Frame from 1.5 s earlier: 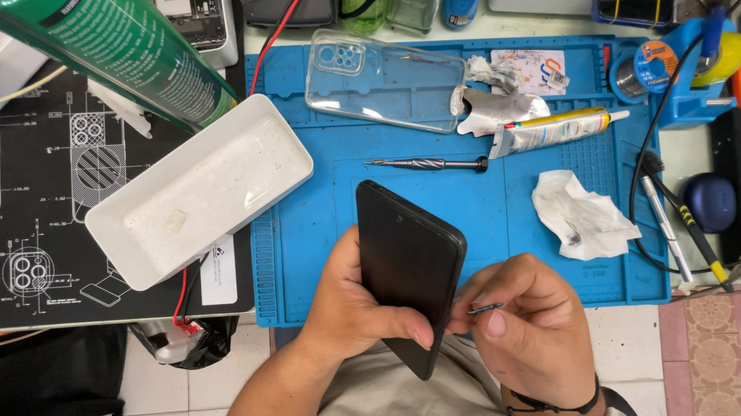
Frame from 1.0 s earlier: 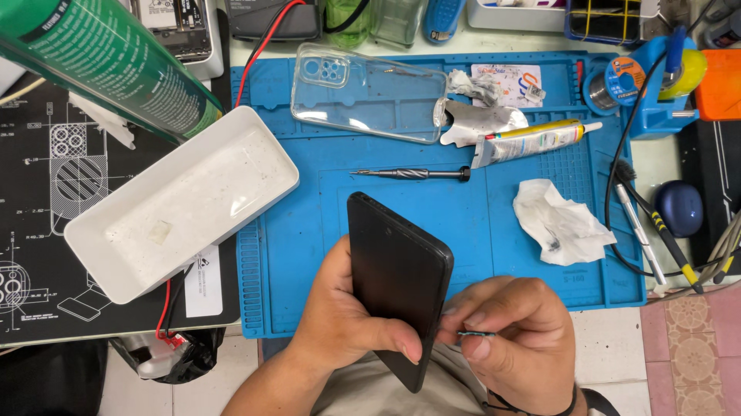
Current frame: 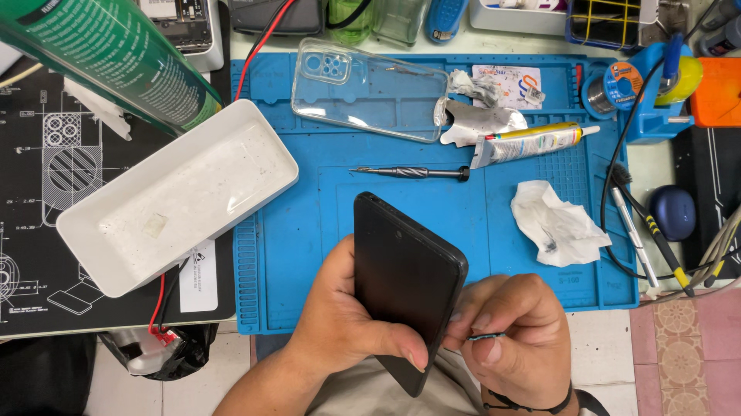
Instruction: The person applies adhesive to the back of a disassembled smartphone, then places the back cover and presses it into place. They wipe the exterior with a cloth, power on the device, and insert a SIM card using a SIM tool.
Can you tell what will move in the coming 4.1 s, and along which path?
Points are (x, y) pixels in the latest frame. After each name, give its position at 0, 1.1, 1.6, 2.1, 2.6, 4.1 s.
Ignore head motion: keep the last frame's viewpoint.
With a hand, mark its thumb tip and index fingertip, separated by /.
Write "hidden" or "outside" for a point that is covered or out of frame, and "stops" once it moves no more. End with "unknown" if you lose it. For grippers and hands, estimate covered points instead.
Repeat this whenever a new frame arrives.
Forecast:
black smartphone: (408, 290) (392, 297) (396, 302) (394, 302) (383, 286) (399, 288)
small thin dark phone button strip: (486, 336) (439, 325) (442, 322) (439, 313) (441, 313) (444, 290)
left hand: (417, 357)/(403, 251) (369, 342)/(404, 236) (374, 342)/(408, 240) (373, 336)/(412, 253) (387, 341)/(387, 235) (418, 334)/(396, 247)
right hand: (489, 345)/(493, 326) (443, 334)/(453, 319) (443, 334)/(454, 315) (441, 325)/(449, 307) (443, 324)/(451, 307) (447, 316)/(474, 285)

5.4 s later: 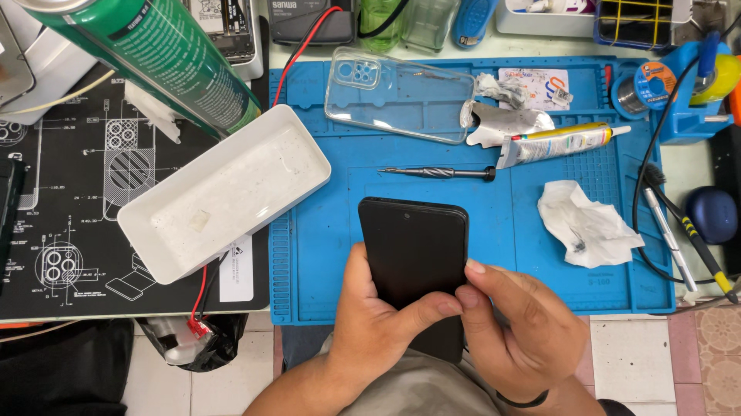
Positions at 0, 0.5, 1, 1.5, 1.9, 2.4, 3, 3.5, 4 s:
small thin dark phone button strip: hidden hidden (479, 275) (478, 259) (473, 270) (499, 277) (464, 268) hidden hidden
left hand: (451, 302)/(413, 251) (445, 295)/(410, 246) (454, 312)/(418, 250) (454, 306)/(417, 252) (450, 302)/(416, 251) (452, 302)/(412, 247) (446, 295)/(401, 237) (448, 293)/(405, 237) (449, 298)/(414, 240)
right hand: (461, 282)/(481, 264) (475, 291)/(478, 264) (484, 290)/(493, 274) (482, 287)/(494, 250) (473, 288)/(489, 261) (500, 280)/(515, 265) (470, 282)/(474, 268) (469, 278)/(472, 268) (468, 286)/(476, 276)

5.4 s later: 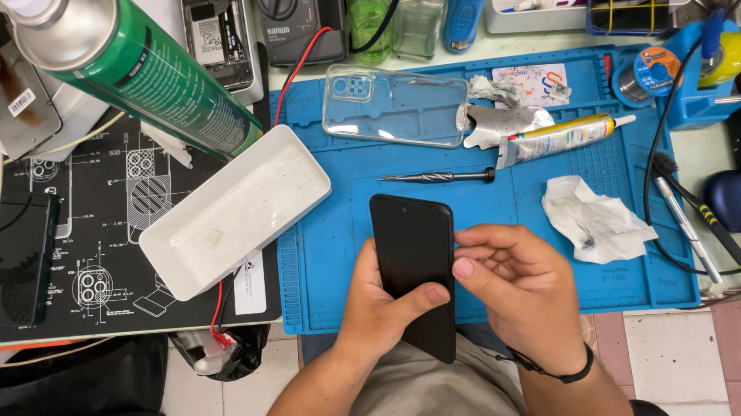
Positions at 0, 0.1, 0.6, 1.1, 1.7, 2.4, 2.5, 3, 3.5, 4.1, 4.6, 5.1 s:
right hand: (461, 266)/(464, 235) (467, 269)/(465, 241) (470, 277)/(473, 253) (466, 273)/(468, 250) (470, 267)/(472, 253) (472, 265)/(473, 256) (472, 265)/(474, 258) (473, 265)/(473, 256) (457, 278)/(462, 251) (462, 278)/(469, 259) stops

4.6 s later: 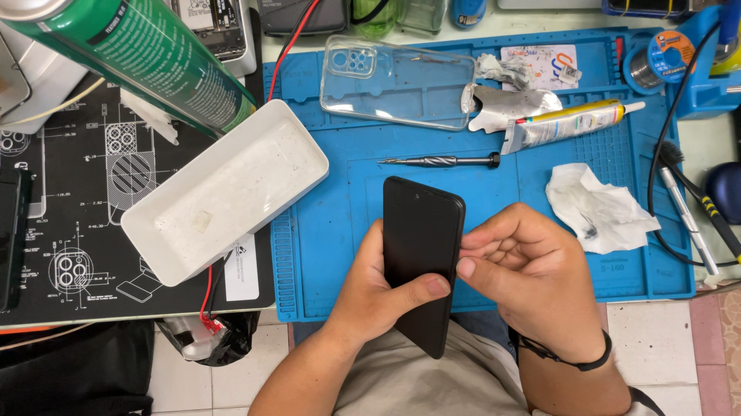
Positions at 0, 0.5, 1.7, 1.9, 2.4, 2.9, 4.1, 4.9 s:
small thin dark phone button strip: hidden hidden hidden hidden hidden (475, 257) (497, 262) (563, 313)
left hand: (442, 282)/(424, 232) (444, 286)/(423, 235) (443, 287)/(422, 236) (438, 278)/(418, 229) (444, 287)/(421, 236) (449, 290)/(427, 238) (452, 291)/(426, 238) (434, 301)/(419, 233)
right hand: (467, 264)/(476, 244) (470, 260)/(476, 246) (472, 251)/(475, 243) (466, 265)/(473, 236) (473, 276)/(479, 250) (472, 275)/(488, 251) (497, 266)/(535, 242) (575, 319)/(598, 239)

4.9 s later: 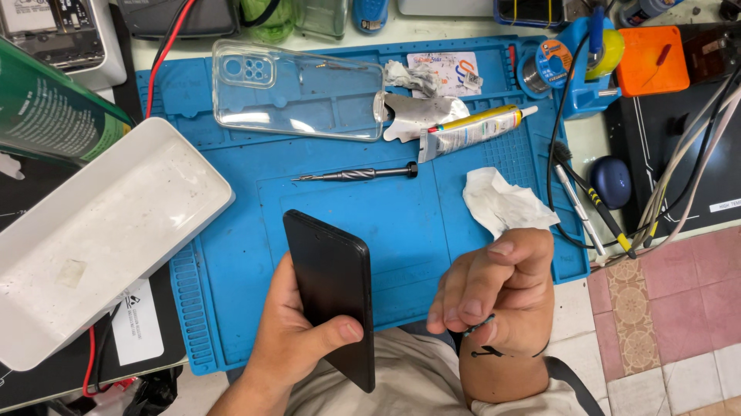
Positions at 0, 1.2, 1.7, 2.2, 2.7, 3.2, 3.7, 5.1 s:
black smartphone: (333, 298) (336, 299) (335, 300) (336, 299) (336, 300) (335, 299) (336, 299) (313, 307)
small thin dark phone button strip: (478, 326) (476, 325) (469, 315) (465, 317) (459, 312) (459, 308) (460, 308) (360, 301)
left hand: (357, 327)/(336, 250) (360, 327)/(338, 251) (360, 329)/(339, 253) (361, 327)/(339, 254) (358, 327)/(340, 256) (359, 326)/(339, 256) (359, 326)/(339, 256) (315, 319)/(324, 251)
right hand: (489, 330)/(501, 250) (485, 333)/(504, 307) (476, 323)/(497, 294) (471, 327)/(489, 303) (463, 320)/(486, 296) (460, 316)/(490, 282) (459, 314)/(493, 276) (365, 307)/(377, 260)

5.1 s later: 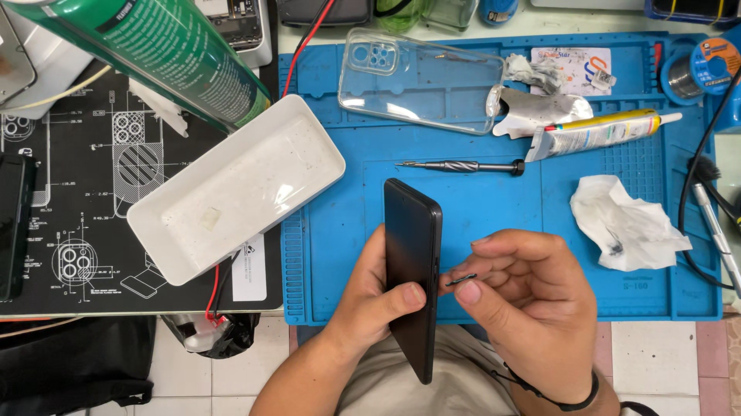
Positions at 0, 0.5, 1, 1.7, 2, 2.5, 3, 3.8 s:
black smartphone: (412, 277) (409, 274) (391, 264) (381, 244) stops
small thin dark phone button strip: (461, 280) (493, 283) (576, 296) (514, 242) (496, 268) (482, 276) (470, 276) hidden
left hand: (416, 287)/(424, 230) (420, 286)/(418, 227) (421, 296)/(382, 234) (448, 284)/(440, 230) (473, 285)/(448, 219) (460, 286)/(440, 237) (456, 286)/(435, 231) (394, 264)/(362, 218)
right hand: (465, 286)/(485, 244) (499, 290)/(526, 247) (577, 305)/(623, 264) (521, 249)/(546, 210) (501, 275)/(530, 230) (502, 288)/(536, 232) (484, 285)/(505, 233) (460, 247)/(459, 205)

